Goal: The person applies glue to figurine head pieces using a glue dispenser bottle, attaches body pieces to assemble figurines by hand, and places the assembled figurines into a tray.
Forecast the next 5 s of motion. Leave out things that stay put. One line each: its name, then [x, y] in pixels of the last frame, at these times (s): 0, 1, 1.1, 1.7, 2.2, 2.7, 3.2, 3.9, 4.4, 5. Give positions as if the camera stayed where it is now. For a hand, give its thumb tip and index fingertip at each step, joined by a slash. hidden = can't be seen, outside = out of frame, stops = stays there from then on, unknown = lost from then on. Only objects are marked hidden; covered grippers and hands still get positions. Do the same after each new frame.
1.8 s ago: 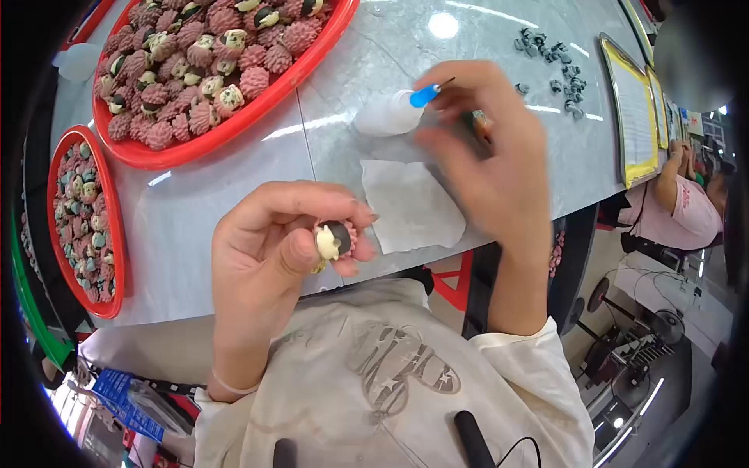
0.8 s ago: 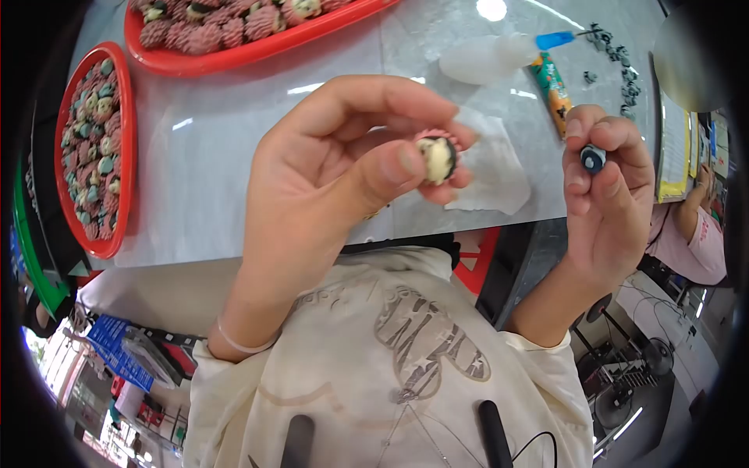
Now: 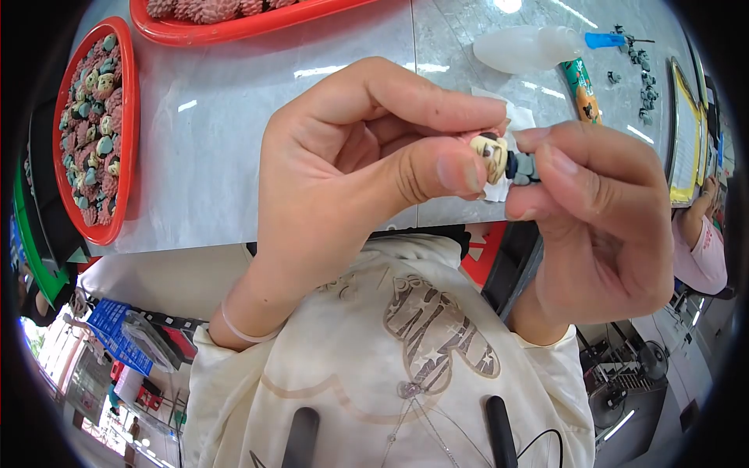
glue bottle with blue needle tip: [531, 48] [531, 48] [531, 48] [531, 48] [531, 48] [531, 48] [647, 133] [646, 191] [651, 231] [583, 55]
pink-haired figurine head: [488, 156] [514, 207] [532, 202] [522, 191] hidden hidden hidden hidden hidden hidden
gray-blue figurine body: [523, 167] [523, 238] [527, 232] hidden hidden hidden hidden hidden hidden hidden
pink-haired figurine head: hidden hidden hidden hidden hidden outside [402, 138] [433, 140] [441, 154] [463, 158]
left hand: [491, 170]/[474, 107] [537, 232]/[490, 88] [525, 203]/[495, 89] [541, 251]/[504, 134] unknown
right hand: [518, 180]/[546, 158] [502, 291]/[496, 148] [477, 305]/[505, 154] [488, 236]/[552, 145] [678, 295]/[691, 153] [640, 128]/[653, 83] [661, 178]/[620, 85] [679, 260]/[670, 145] [665, 300]/[691, 213] [563, 88]/[602, 52]

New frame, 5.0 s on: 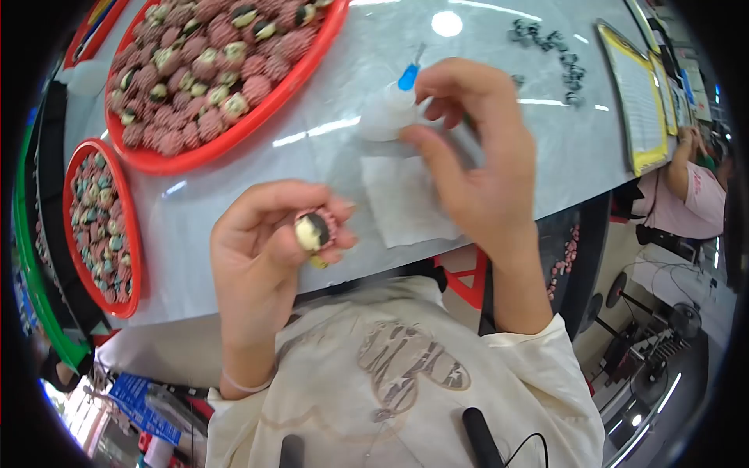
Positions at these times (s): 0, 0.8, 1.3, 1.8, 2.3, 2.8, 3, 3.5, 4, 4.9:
glue bottle with blue needle tip: [390, 111] [377, 113] [377, 113] [377, 113] [377, 113] [377, 113] [377, 113] [377, 113] [377, 113] [442, 195]
pink-haired figurine head: [315, 229] [320, 230] [312, 242] [311, 244] [319, 247] [331, 243] [327, 236] hidden hidden hidden
gray-blue figurine body: hidden [557, 66] [453, 196] [356, 239] [345, 246] [346, 244] [344, 239] hidden hidden hidden
left hand: [292, 238]/[313, 189] [296, 241]/[321, 192] [287, 257]/[319, 199] [284, 263]/[315, 196] [306, 263]/[313, 211] [320, 263]/[319, 216] [324, 248]/[319, 204] [81, 232]/[65, 201] [123, 153]/[119, 144] [250, 240]/[299, 183]
right hand: [424, 128]/[440, 81] [563, 74]/[561, 53] [472, 221]/[463, 155] [363, 278]/[383, 215] [350, 263]/[357, 236] [355, 253]/[366, 235] [348, 253]/[361, 229] [487, 271]/[460, 177] [513, 151]/[501, 113] [507, 264]/[486, 136]

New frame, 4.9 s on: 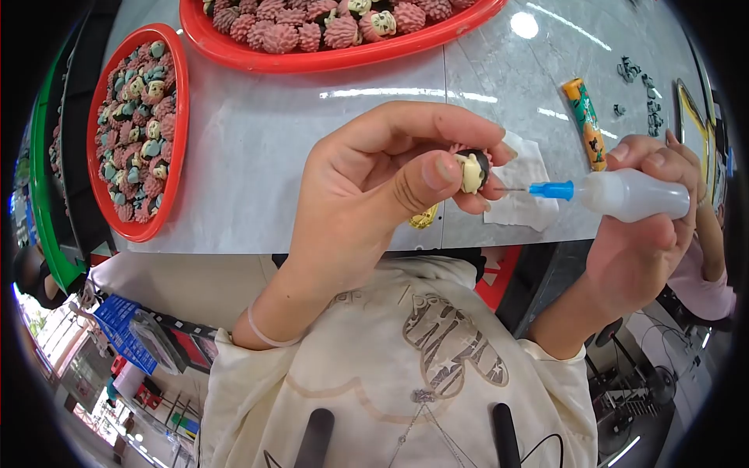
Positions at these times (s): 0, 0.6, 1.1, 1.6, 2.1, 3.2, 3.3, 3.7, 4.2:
glue bottle with blue needle tip: [628, 194] [625, 233] [572, 112] [557, 110] stops
pink-haired figurine head: [470, 170] [480, 173] [497, 177] [512, 184] [516, 183] [526, 198] [524, 197] [523, 205] [520, 203]
gray-blue figurine body: hidden hidden hidden hidden hidden [652, 121] [665, 138] [646, 207] [572, 226]
pile of gray-blue figurine bodies: [645, 90] [645, 90] [645, 90] [650, 109] [640, 90] stops
left hand: [455, 171]/[478, 128] [469, 169]/[487, 137] [492, 167]/[485, 146] [513, 178]/[500, 153] [518, 175]/[500, 153] [528, 198]/[520, 169] [527, 195]/[519, 167] [535, 211]/[514, 159] [528, 213]/[510, 156]
right hand: [658, 263]/[645, 159] [615, 300]/[653, 215] [576, 140]/[621, 113] [681, 137]/[686, 132] [665, 118]/[666, 92] [656, 134]/[659, 120] [675, 149]/[676, 132] [666, 217]/[645, 179] [577, 255]/[599, 203]

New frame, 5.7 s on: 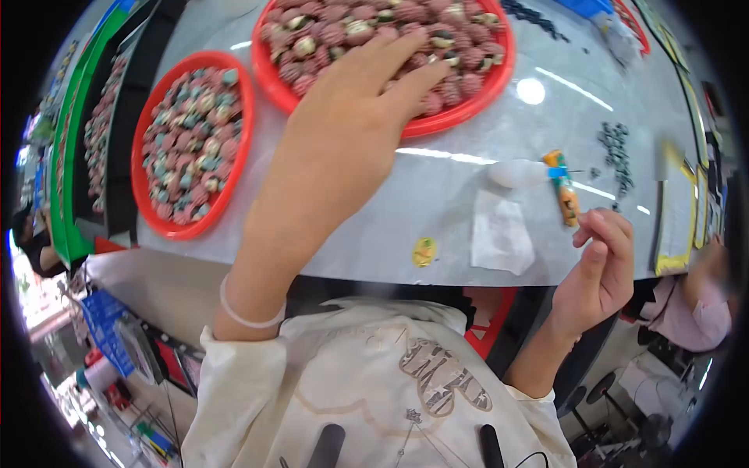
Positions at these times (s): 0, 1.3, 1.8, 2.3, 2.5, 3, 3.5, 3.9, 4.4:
metal tray with yellow tape: [675, 213] [683, 215] hidden [617, 377] [595, 383] [581, 362] [610, 339] [673, 249] [673, 205]
left hand: [394, 90]/[424, 64] [438, 103]/[450, 77] [433, 106]/[445, 80] [443, 125]/[457, 106] [455, 126]/[460, 105] [444, 126]/[456, 112] [443, 112]/[453, 94] [450, 130]/[456, 108] [458, 141]/[472, 116]
right hand: [605, 243]/[596, 213] [679, 281]/[680, 275] [682, 375]/[689, 353] [571, 425]/[579, 409] [550, 434]/[555, 423] [554, 421]/[559, 409] [588, 405]/[594, 388] [648, 344]/[651, 331] [663, 283]/[664, 279]

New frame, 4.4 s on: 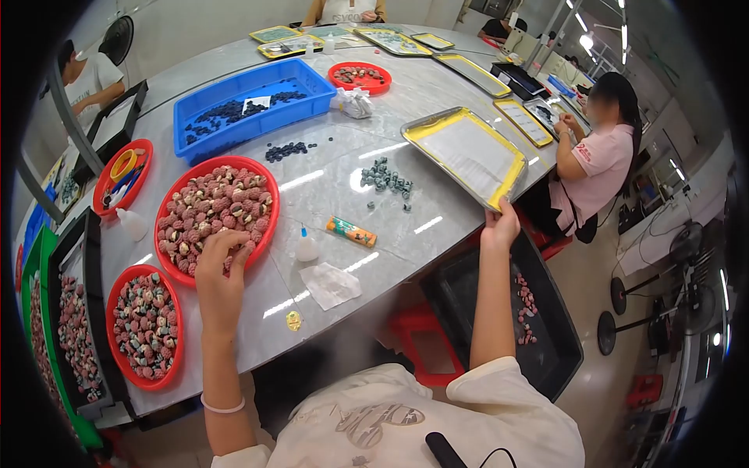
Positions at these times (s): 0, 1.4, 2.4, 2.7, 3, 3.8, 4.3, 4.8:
glue bottle with blue needle tip: [305, 248] [324, 240] [310, 265] [314, 265] [317, 235] [304, 239] stops
gray-blue figurine body: hidden hidden hidden hidden hidden [396, 207] [330, 263] [288, 289]
metal tray with yellow tape: [468, 154] [418, 161] stops
left hand: [245, 252]/[242, 240] [260, 288]/[268, 281] [256, 287]/[270, 282] [258, 287]/[273, 285] [261, 286]/[273, 284] [273, 288]/[280, 285] [270, 296]/[275, 285] [264, 295]/[272, 284]
right hand: [503, 199]/[503, 196] [311, 247]/[314, 233] [316, 283]/[308, 249] [319, 286]/[310, 249] [318, 245]/[321, 220] [405, 210]/[402, 202] [334, 266]/[329, 250] [292, 297]/[291, 278]

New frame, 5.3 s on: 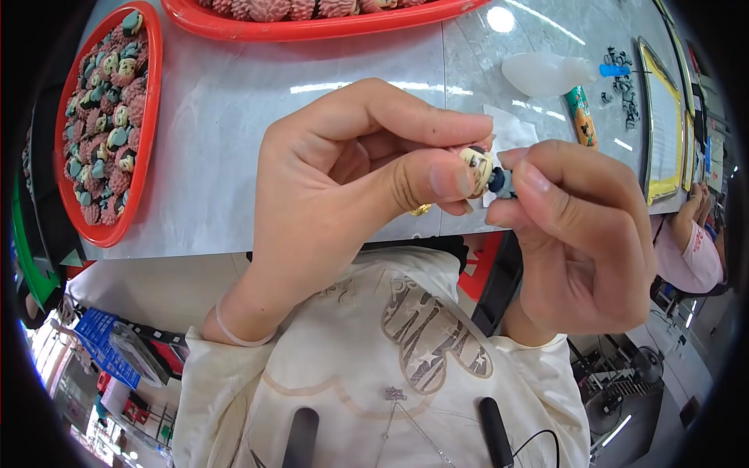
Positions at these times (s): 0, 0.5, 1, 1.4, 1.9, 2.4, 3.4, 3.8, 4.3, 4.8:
glue bottle with blue needle tip: [551, 74] [551, 74] [551, 74] [551, 74] [562, 81] [636, 196] [662, 194] [571, 85] stops
pink-haired figurine head: hidden hidden hidden outside [472, 186] [486, 170] [482, 177] [489, 183] stops
gray-blue figurine body: hidden hidden hidden hidden hidden hidden hidden hidden [626, 120] [652, 175]
left hand: [477, 177]/[467, 126] [467, 196]/[457, 137] unknown
right hand: [492, 202]/[538, 179] [495, 190]/[519, 172] [620, 271]/[627, 170] [622, 203]/[617, 166] [556, 97]/[561, 55] [647, 235]/[638, 154] [663, 234]/[661, 161] [544, 101]/[586, 66] [632, 131]/[637, 120] [671, 183]/[662, 153]

